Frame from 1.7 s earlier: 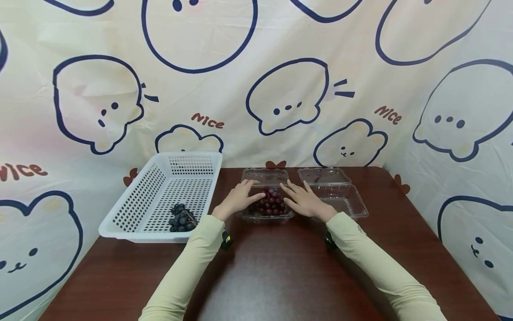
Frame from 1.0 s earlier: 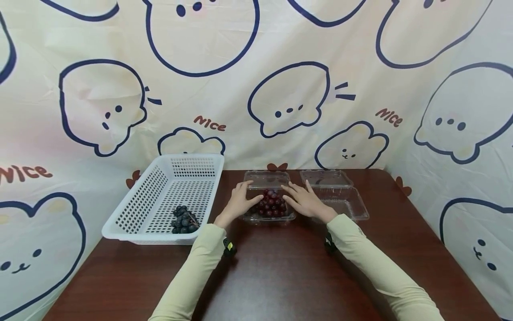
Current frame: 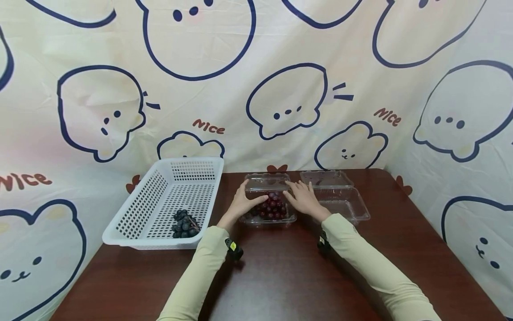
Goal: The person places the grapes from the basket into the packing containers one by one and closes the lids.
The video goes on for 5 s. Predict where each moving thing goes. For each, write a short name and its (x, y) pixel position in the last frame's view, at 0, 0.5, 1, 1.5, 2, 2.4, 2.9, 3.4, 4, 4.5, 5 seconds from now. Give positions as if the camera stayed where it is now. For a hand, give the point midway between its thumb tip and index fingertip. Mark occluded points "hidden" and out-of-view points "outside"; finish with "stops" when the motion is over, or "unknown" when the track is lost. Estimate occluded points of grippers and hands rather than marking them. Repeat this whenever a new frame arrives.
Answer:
left hand: (251, 187) (250, 184) (237, 178) (234, 179) (234, 179) stops
right hand: (279, 187) (281, 186) (283, 185) (284, 183) (284, 181) (284, 180) stops

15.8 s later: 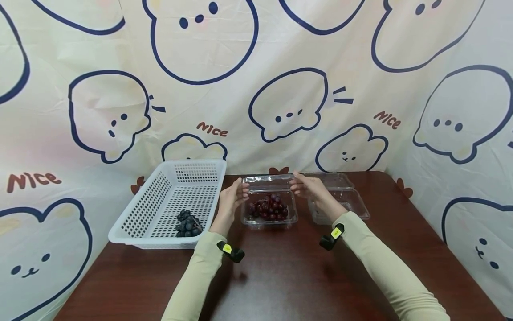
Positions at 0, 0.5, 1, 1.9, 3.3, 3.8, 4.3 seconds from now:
left hand: (240, 181) (239, 182) (238, 184) (237, 190) (236, 192) stops
right hand: (287, 178) (287, 180) (290, 181) (289, 187) (289, 191) stops

